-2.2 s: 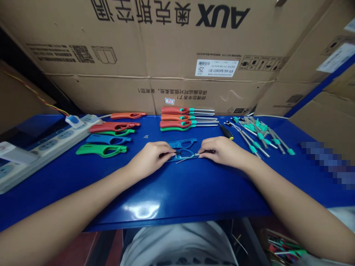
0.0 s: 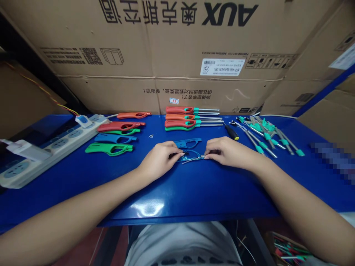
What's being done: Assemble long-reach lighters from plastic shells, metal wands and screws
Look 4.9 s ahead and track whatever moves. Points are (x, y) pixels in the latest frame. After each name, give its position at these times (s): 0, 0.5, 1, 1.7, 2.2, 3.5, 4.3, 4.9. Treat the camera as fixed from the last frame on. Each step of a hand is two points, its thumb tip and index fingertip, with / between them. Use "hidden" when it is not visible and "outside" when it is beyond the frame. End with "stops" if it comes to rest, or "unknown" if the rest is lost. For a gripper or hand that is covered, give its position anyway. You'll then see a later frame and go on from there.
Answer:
metal wand with green collar: (203, 157) (204, 158) (211, 158) (246, 159) (238, 157) (215, 158) (208, 158) hidden
left hand: (183, 154)/(186, 155) (181, 161)/(185, 154) (183, 164)/(188, 157) (187, 167)/(192, 159) (187, 167)/(192, 159) (185, 162)/(190, 159) (183, 165)/(191, 159) (184, 165)/(190, 164)
right hand: (205, 157)/(207, 160) (206, 158)/(208, 161) (200, 159)/(199, 156) (197, 158)/(197, 161) (196, 158)/(197, 161) (208, 165)/(213, 161) (203, 165)/(201, 162) (201, 163)/(204, 160)

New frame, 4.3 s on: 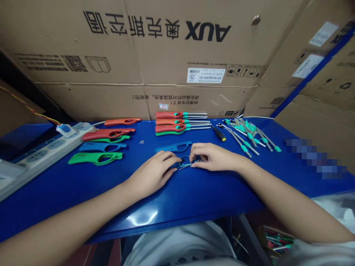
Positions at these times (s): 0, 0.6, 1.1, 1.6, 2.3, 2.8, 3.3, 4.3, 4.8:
right hand: (194, 167)/(192, 165) (192, 166)/(195, 163) (193, 170)/(196, 166) (190, 160)/(194, 158) (190, 166)/(191, 165) (190, 162)/(191, 162) (192, 163)/(194, 162) (193, 162)/(191, 163) (196, 163)/(190, 165)

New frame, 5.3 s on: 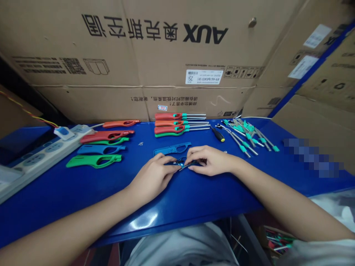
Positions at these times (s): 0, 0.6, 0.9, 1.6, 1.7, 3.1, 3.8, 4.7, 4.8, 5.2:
metal wand with green collar: hidden (208, 157) (209, 158) (206, 159) (205, 159) (195, 162) (220, 151) (217, 151) stops
small green plastic trigger: hidden hidden hidden (203, 149) (203, 154) (185, 162) stops
left hand: (175, 170)/(183, 169) (171, 171)/(182, 166) (169, 171)/(182, 167) (178, 170)/(179, 164) (178, 170)/(180, 161) (177, 170)/(180, 164) (177, 171)/(179, 165) (178, 172)/(182, 159) (178, 172)/(183, 159) (178, 172)/(186, 160)
right hand: (192, 170)/(185, 168) (224, 126)/(222, 119) (239, 129)/(241, 127) (202, 144)/(202, 141) (202, 145)/(200, 143) (193, 161)/(191, 164) (188, 163)/(189, 167) (187, 169)/(184, 167) stops

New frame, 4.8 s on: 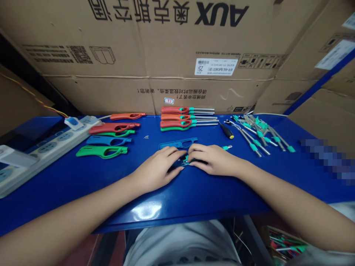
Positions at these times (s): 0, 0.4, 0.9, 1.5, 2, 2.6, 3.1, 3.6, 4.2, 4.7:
blue lighter shell half (open, hollow side): (183, 162) (183, 162) (184, 163) (183, 164) (181, 165) (186, 160) (188, 157) (189, 158) (191, 159) (178, 162)
metal wand with green collar: (225, 149) (225, 148) (225, 149) (222, 147) (215, 143) (206, 150) (213, 153) (217, 157) (207, 159) (231, 156)
small green plastic trigger: (187, 158) (187, 159) (189, 160) (190, 160) (187, 159) (190, 160) hidden hidden (195, 159) (188, 160)
lighter fuel tank with white valve: hidden hidden hidden hidden hidden hidden hidden hidden (192, 136) (169, 144)
left hand: (183, 168)/(189, 155) (182, 168)/(191, 156) (183, 168)/(190, 156) (184, 168)/(189, 158) (185, 170)/(190, 159) (183, 171)/(188, 163) (177, 166)/(190, 159) (178, 165)/(190, 161) (184, 145)/(189, 148) (177, 141)/(177, 145)
right hand: (192, 163)/(189, 163) (191, 166)/(188, 163) (190, 167)/(187, 162) (189, 166)/(187, 162) (189, 164)/(190, 164) (195, 158)/(194, 155) (237, 117)/(238, 120) (243, 125)/(241, 121) (197, 143)/(193, 137) (187, 166)/(184, 159)

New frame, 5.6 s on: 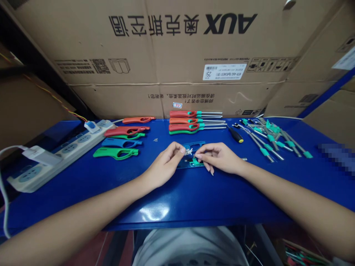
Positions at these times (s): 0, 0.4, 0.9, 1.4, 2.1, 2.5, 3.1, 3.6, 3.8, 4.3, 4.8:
blue lighter shell half (open, hollow side): (186, 164) (186, 164) (186, 164) (186, 164) (186, 164) (186, 164) (186, 164) (194, 161) (195, 161) (193, 162) (192, 164)
metal wand with green collar: (244, 159) (244, 159) (244, 159) (240, 159) (237, 158) (238, 156) (236, 156) (218, 158) (218, 158) (237, 152) (237, 152)
lighter fuel tank with white valve: (183, 152) (182, 156) (183, 157) (185, 157) (186, 159) (185, 156) (186, 158) (184, 161) stops
left hand: (185, 149)/(183, 156) (188, 153)/(185, 158) (190, 154)/(185, 160) (190, 155)/(187, 160) (191, 157)/(188, 162) (190, 153)/(187, 159) (192, 156)/(188, 161) (191, 164)/(189, 162) (192, 166)/(188, 165) (188, 166)/(191, 166) (188, 166)/(188, 165)
right hand: (196, 157)/(195, 158) (196, 156)/(199, 158) (196, 155)/(199, 158) (195, 155)/(199, 157) (193, 158)/(198, 159) (196, 152)/(198, 154) (193, 157)/(198, 158) (203, 143)/(200, 144) (202, 144)/(199, 145) (201, 162)/(194, 159) (201, 166)/(193, 164)

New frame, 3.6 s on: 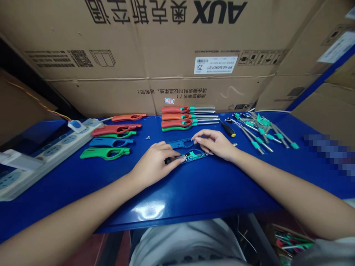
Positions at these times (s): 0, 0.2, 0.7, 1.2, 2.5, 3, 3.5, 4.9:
blue lighter shell half (cover): (179, 143) (179, 143) (179, 143) (179, 143) (179, 143) (179, 143) (179, 143) (186, 143)
metal wand with green collar: (211, 153) (211, 153) (229, 146) (229, 146) (205, 154) (204, 153) (204, 153) (211, 155)
left hand: (185, 161)/(183, 158) (185, 163)/(181, 162) (182, 163)/(184, 163) (182, 163)/(182, 162) (179, 163)/(183, 162) (179, 163)/(183, 162) (187, 171)/(193, 159) (183, 160)/(190, 151)
right hand: (195, 139)/(193, 140) (194, 140)/(192, 142) (194, 158)/(187, 156) (194, 162)/(186, 161) (199, 159)/(199, 157) (198, 157)/(199, 157) (199, 155)/(199, 156) (201, 145)/(200, 144)

